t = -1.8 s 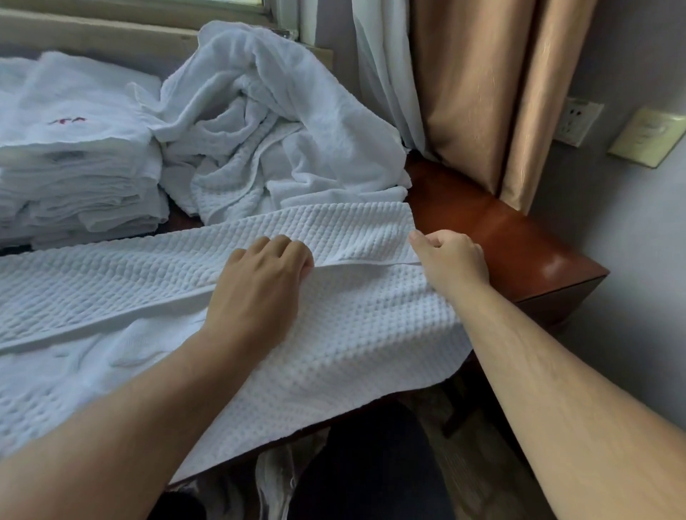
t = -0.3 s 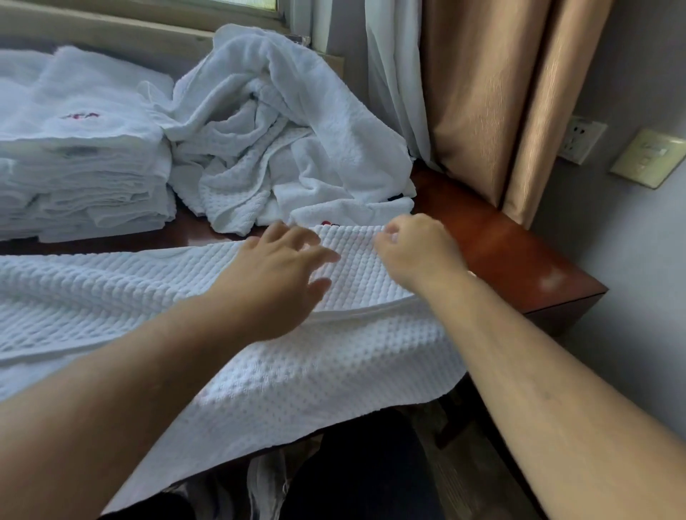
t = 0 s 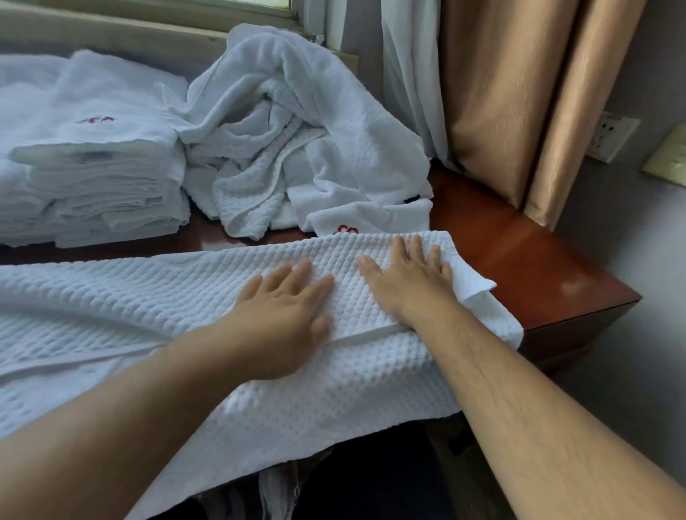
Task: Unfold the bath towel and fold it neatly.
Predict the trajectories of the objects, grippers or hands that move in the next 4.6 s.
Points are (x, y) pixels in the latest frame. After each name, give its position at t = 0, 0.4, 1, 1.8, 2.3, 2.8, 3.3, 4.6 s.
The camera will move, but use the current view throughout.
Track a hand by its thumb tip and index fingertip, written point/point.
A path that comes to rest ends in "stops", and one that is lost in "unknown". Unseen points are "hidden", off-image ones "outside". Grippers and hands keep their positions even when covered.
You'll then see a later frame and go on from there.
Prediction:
white waffle-textured bath towel: (247, 348) (115, 364) (159, 384) (111, 396) (89, 407) (106, 399) (142, 355) (155, 375)
left hand: (328, 310)/(332, 268) (254, 282)/(270, 254) outside outside outside outside outside (360, 466)/(365, 445)
right hand: (364, 256)/(401, 236) (326, 244)/(337, 228) (69, 323)/(88, 308) outside outside (12, 331)/(95, 272) (40, 301)/(92, 249) (492, 346)/(486, 351)

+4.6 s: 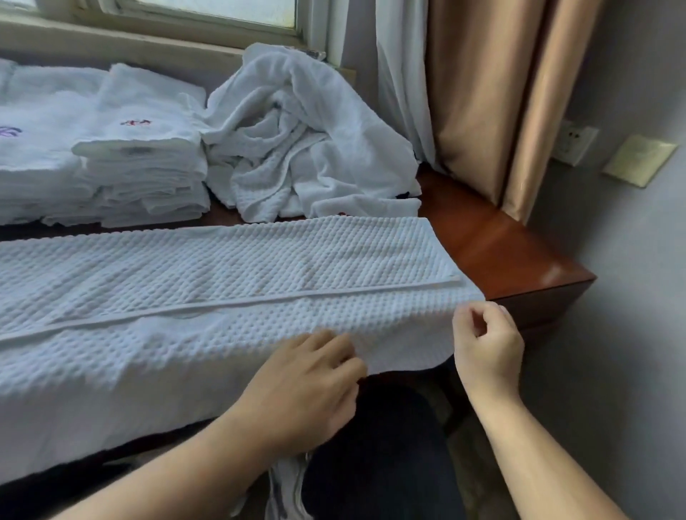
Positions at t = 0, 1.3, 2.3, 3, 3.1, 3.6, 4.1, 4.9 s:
white waffle-textured bath towel: (193, 322) (173, 297) (265, 276) (96, 296) (86, 295) (66, 300) (89, 284) (101, 288)
left hand: (356, 392)/(360, 378) (356, 286)/(306, 290) (320, 220)/(304, 228) outside outside outside outside outside
right hand: (463, 306)/(459, 312) (447, 278)/(447, 242) (398, 222)/(405, 211) (4, 331)/(38, 298) (13, 309)/(41, 298) (66, 233)/(79, 244) (85, 231)/(99, 241) (69, 234)/(98, 242)

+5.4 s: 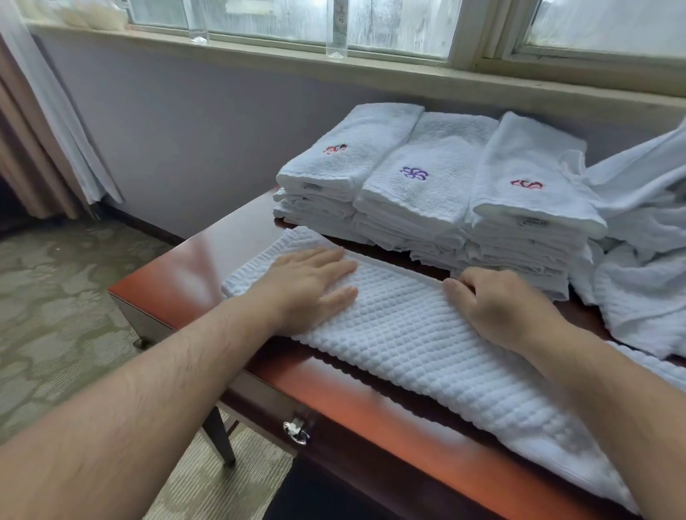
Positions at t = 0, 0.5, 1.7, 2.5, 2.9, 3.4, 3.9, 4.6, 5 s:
white waffle-textured bath towel: (461, 348) (533, 395) (529, 386) (526, 386) (524, 398) (539, 400) (491, 345) (399, 298) (361, 311)
left hand: (354, 287)/(356, 258) (526, 374)/(521, 322) outside outside outside outside (439, 286)/(437, 297) (284, 236)/(286, 245) (286, 221)/(289, 204)
right hand: (446, 276)/(461, 300) (585, 350)/(613, 382) outside outside outside outside (462, 363)/(450, 323) (318, 319)/(334, 323) (348, 288)/(349, 297)

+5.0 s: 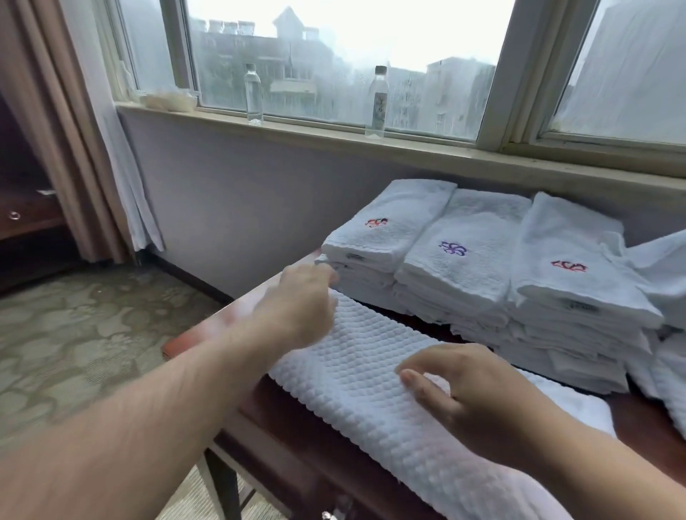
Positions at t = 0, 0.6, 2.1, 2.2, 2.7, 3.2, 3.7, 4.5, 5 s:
white waffle-textured bath towel: (407, 391) (434, 403) (486, 419) (479, 393) (434, 313) (413, 226) (395, 225) (405, 220) (407, 207)
left hand: (333, 291)/(335, 274) (400, 348)/(394, 313) (442, 407)/(400, 324) (437, 399)/(376, 305) (409, 327)/(379, 322) (393, 175)/(378, 198) (366, 202)/(350, 221) (409, 201)/(387, 192) (402, 204)/(384, 193)
right hand: (402, 371)/(397, 377) (479, 365)/(456, 364) (594, 399)/(563, 373) (601, 343)/(574, 318) (514, 248)/(504, 229) (473, 161)/(470, 156) (433, 195)/(433, 208) (440, 187)/(439, 187) (443, 204)/(443, 206)

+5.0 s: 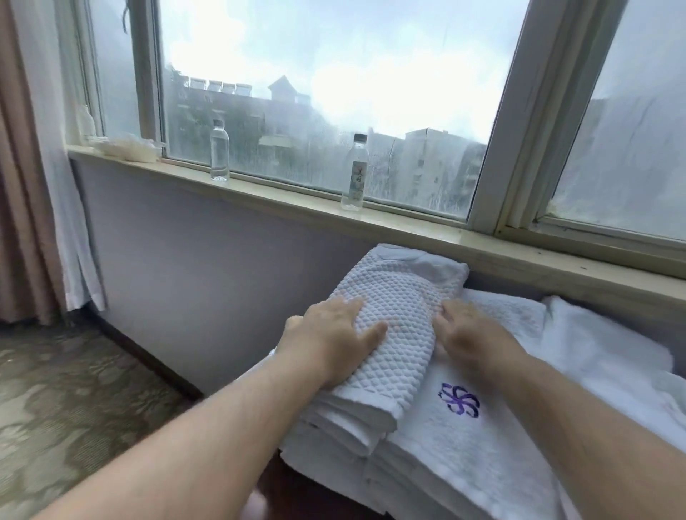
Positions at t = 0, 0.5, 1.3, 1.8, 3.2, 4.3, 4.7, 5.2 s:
white waffle-textured bath towel: (391, 322) outside stops
left hand: (384, 319)/(360, 292) (518, 458)/(485, 394) outside outside outside outside outside outside
right hand: (438, 310)/(437, 308) (618, 452)/(597, 407) outside outside unknown

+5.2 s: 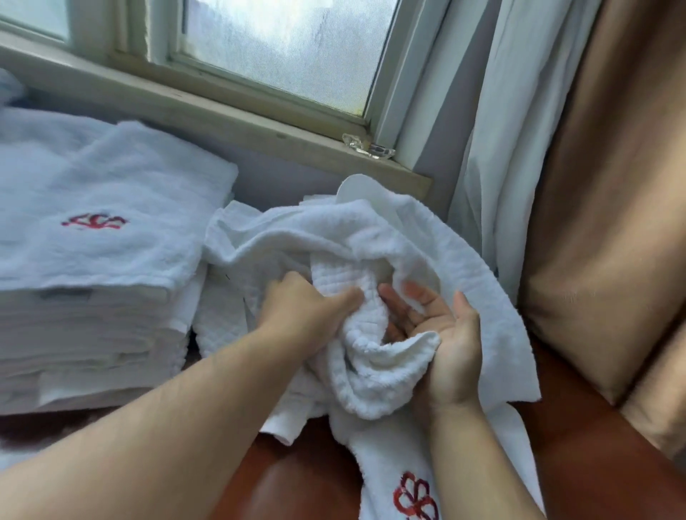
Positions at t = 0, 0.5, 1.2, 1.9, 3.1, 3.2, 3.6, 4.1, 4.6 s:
white waffle-textured bath towel: (348, 327) (305, 340) (335, 339) (327, 266) (351, 383) (352, 386) (351, 374) (349, 353) (287, 489)
plain white towel with red logo: (413, 241) (416, 186) (398, 221) (427, 121) (411, 233) (411, 239) (401, 229) (430, 171) (573, 238)
left hand: (363, 287)/(334, 294) (270, 338)/(301, 307) (347, 310)/(348, 290) (325, 266)/(339, 264) (402, 278)/(384, 239) (405, 306)/(380, 238) (362, 306)/(352, 236) (326, 302)/(336, 180) (383, 312)/(360, 184)
right hand: (448, 290)/(395, 289) (408, 221)/(381, 213) (349, 230)/(338, 242) (388, 137)/(386, 114) unknown

